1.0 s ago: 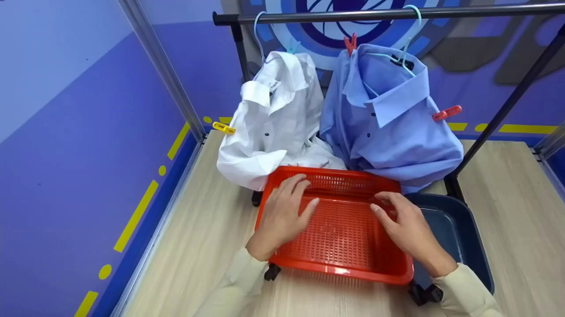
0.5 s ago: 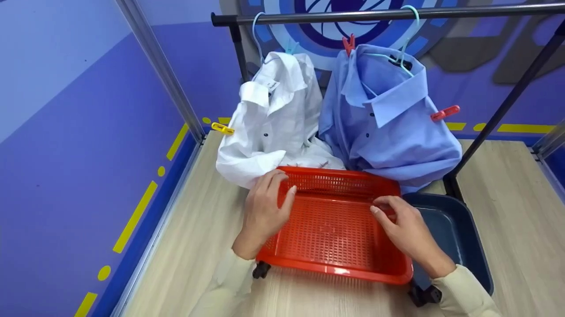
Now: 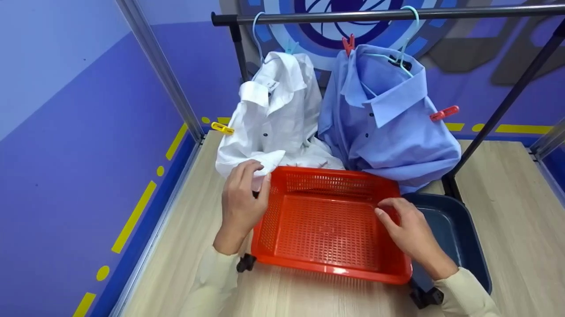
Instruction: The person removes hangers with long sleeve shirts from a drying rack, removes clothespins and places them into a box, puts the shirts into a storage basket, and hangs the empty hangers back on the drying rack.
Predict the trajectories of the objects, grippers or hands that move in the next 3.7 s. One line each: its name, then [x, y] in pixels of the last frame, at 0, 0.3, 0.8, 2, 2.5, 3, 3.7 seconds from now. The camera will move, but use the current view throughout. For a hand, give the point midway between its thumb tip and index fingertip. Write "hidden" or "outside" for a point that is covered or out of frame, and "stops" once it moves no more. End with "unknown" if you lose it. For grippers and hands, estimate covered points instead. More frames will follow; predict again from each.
left hand: [269, 175] [262, 172] [252, 168] [238, 161] [231, 156] [227, 151] [231, 148]
right hand: [380, 211] [383, 214] [387, 219] [394, 221] [399, 221] stops

